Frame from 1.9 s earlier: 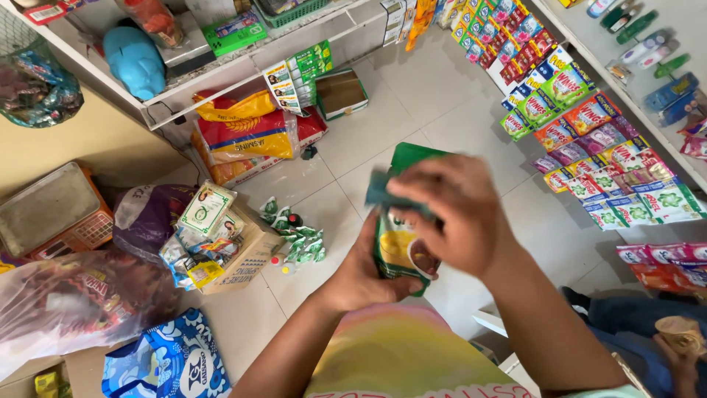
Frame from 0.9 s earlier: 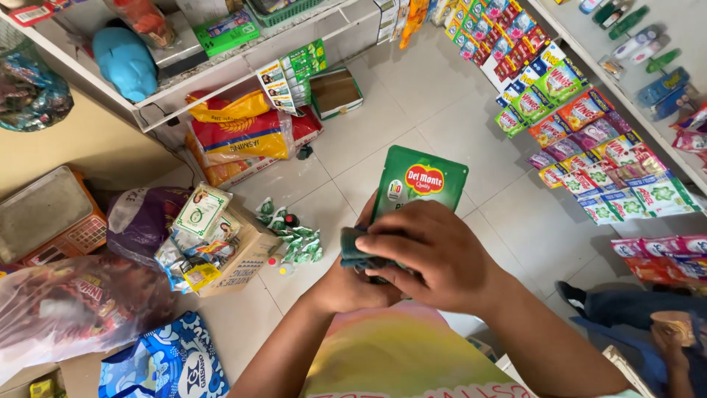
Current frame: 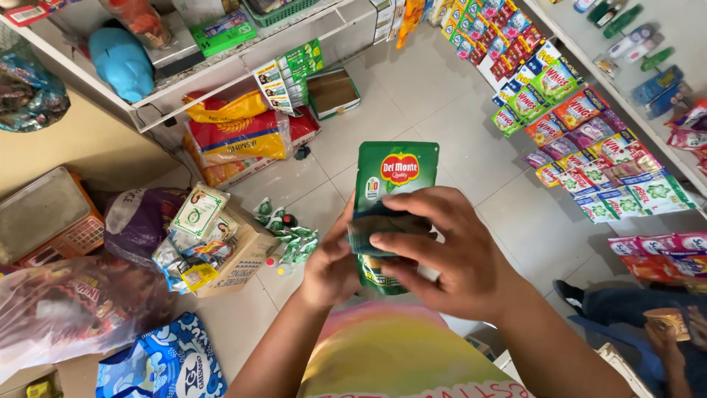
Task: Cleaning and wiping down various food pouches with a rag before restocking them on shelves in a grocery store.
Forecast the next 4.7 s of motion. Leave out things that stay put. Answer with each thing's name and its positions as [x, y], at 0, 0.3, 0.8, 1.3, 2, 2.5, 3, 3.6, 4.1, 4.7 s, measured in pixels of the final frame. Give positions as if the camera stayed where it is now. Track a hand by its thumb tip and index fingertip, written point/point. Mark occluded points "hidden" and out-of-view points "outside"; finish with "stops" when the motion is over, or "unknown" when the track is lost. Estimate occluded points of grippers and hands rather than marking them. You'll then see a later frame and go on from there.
green Del Monte pineapple chunks pouch: [394, 217] [396, 216] [392, 230] [370, 217] [362, 219] [360, 217] [358, 217] [355, 214] [355, 212] [375, 230]
dark blue rag: [381, 233] [382, 239] [368, 263] [371, 272] [376, 277] [394, 223] [386, 238] [377, 245] [377, 269] [366, 276]
left hand: [345, 248]/[380, 177] [347, 231]/[378, 181] [337, 227]/[395, 228] [315, 210]/[377, 203] [307, 214]/[382, 199] [308, 214]/[366, 197] [304, 215]/[361, 198] [299, 218]/[357, 199] [304, 216]/[364, 200] [321, 219]/[371, 196]
right hand: [391, 269]/[376, 239] [392, 267]/[384, 243] [391, 285]/[366, 257] [383, 288]/[354, 266] [381, 289]/[372, 264] [396, 239]/[392, 214] [403, 250]/[390, 236] [396, 252]/[381, 236] [387, 282]/[374, 266] [373, 293]/[357, 280]

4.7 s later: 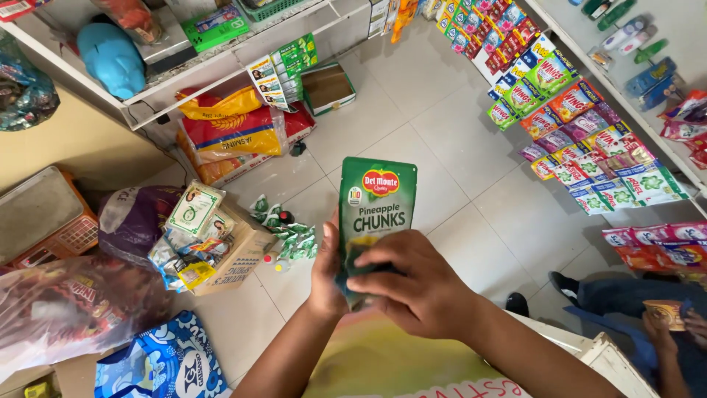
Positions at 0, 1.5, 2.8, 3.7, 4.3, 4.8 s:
green Del Monte pineapple chunks pouch: [373, 231] [406, 216] [398, 218] [398, 219] [404, 220] [427, 223]
dark blue rag: [365, 276] [402, 204] [410, 263] [420, 274] [421, 292] [428, 256]
left hand: [320, 220]/[369, 197] [356, 217]/[399, 196] [353, 218]/[399, 206] [350, 217]/[404, 207] [355, 215]/[413, 207] [376, 219]/[428, 212]
right hand: [372, 294]/[356, 281] [407, 227]/[403, 193] [409, 277]/[400, 244] [430, 272]/[405, 260] [444, 294]/[407, 280] [440, 264]/[424, 238]

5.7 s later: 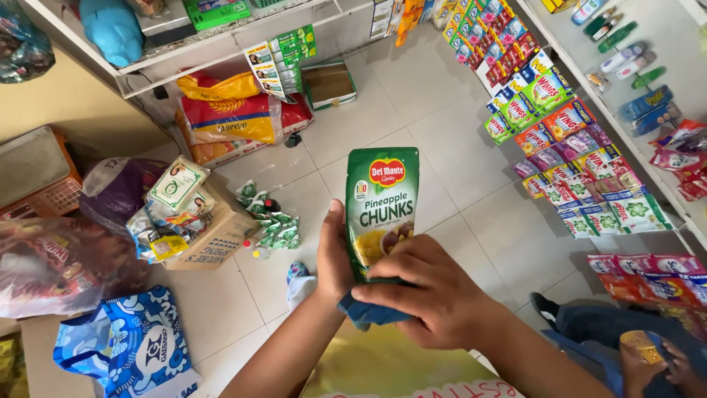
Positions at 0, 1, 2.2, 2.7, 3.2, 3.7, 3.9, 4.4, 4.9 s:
green Del Monte pineapple chunks pouch: [383, 220] [379, 216] [383, 231] [364, 227] [366, 218] [361, 216] [355, 207] [375, 202] [383, 202]
dark blue rag: [373, 305] [374, 288] [373, 296] [379, 289] [372, 291] [397, 266] [404, 264] [420, 247] [426, 245]
left hand: [337, 203]/[389, 202] [331, 202]/[399, 204] [331, 215]/[401, 208] [303, 210]/[380, 191] [331, 214]/[396, 195] [326, 206]/[374, 196] [323, 200]/[355, 189] [373, 210]/[371, 189] [380, 210]/[377, 194]
right hand: [397, 307]/[359, 290] [390, 298]/[360, 281] [385, 302]/[362, 284] [386, 303]/[368, 280] [384, 290]/[360, 281] [397, 271]/[393, 253] [401, 272]/[395, 250] [413, 251]/[419, 229] [420, 248]/[429, 225]

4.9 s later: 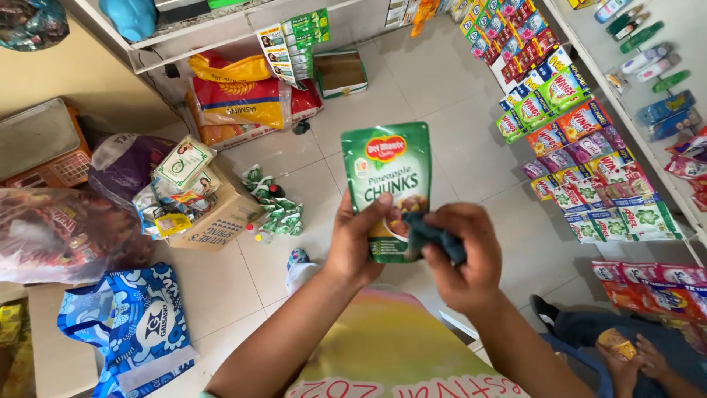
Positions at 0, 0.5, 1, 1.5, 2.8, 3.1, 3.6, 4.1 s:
green Del Monte pineapple chunks pouch: [390, 192] [389, 204] [401, 231] [389, 218] [412, 256] [396, 245] [400, 245] [405, 246]
dark blue rag: [432, 238] [431, 226] [454, 187] [432, 217] [398, 216] [426, 203] [423, 202] [412, 213]
left hand: [386, 201]/[385, 184] [383, 211]/[383, 191] [397, 236]/[397, 205] [384, 224]/[384, 196] [410, 260]/[420, 228] [395, 254]/[404, 211] [398, 257]/[410, 218] [403, 260]/[413, 221]
right hand: [425, 241]/[436, 218] [425, 231]/[433, 208] [443, 194]/[457, 176] [425, 222]/[433, 200] [408, 228]/[393, 203] [426, 213]/[418, 190] [426, 214]/[416, 189] [420, 225]/[407, 198]

